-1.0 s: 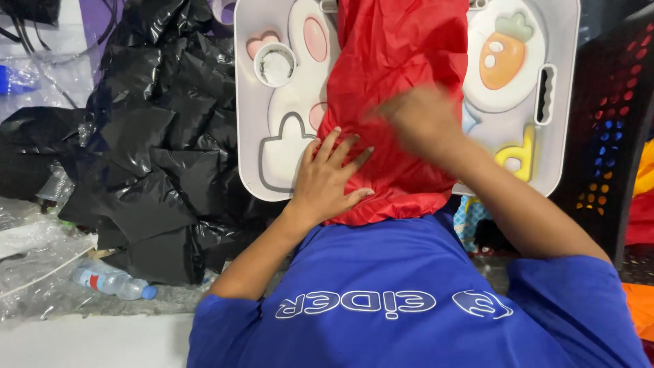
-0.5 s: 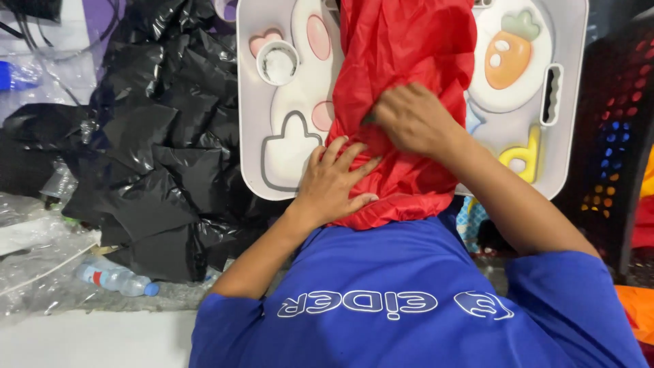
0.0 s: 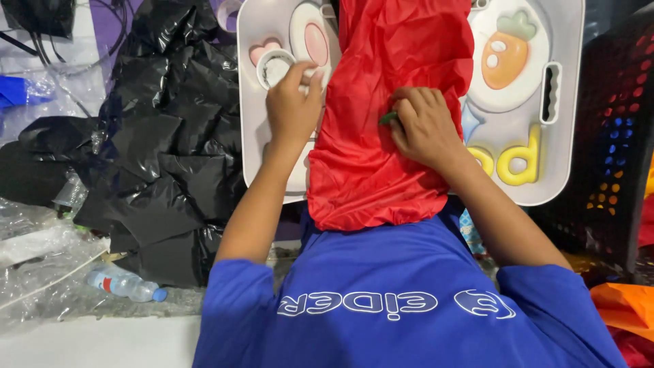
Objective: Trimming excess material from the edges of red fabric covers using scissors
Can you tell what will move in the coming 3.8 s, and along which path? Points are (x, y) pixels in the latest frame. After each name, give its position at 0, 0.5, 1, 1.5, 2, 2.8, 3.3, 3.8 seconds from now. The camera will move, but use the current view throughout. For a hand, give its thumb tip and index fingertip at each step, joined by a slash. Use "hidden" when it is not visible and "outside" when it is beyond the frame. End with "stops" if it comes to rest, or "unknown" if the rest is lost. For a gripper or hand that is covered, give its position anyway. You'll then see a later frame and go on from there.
small green scissors: (389, 119) (417, 125) (418, 138) (404, 82) (454, 16) (387, 122) (391, 59) (465, 6)
left hand: (322, 74)/(321, 69) (322, 58)/(318, 63) (377, 114)/(379, 81) (382, 178)/(388, 150) (379, 184)/(381, 147) (380, 161)/(380, 126) (372, 176)/(380, 151) (329, 46)/(304, 35)
right hand: (393, 120)/(399, 110) (417, 130)/(424, 121) (420, 139)/(421, 127) (417, 79)/(419, 76) (443, 36)/(456, 21) (399, 123)/(402, 126) (408, 71)/(401, 56) (447, 2)/(456, 8)

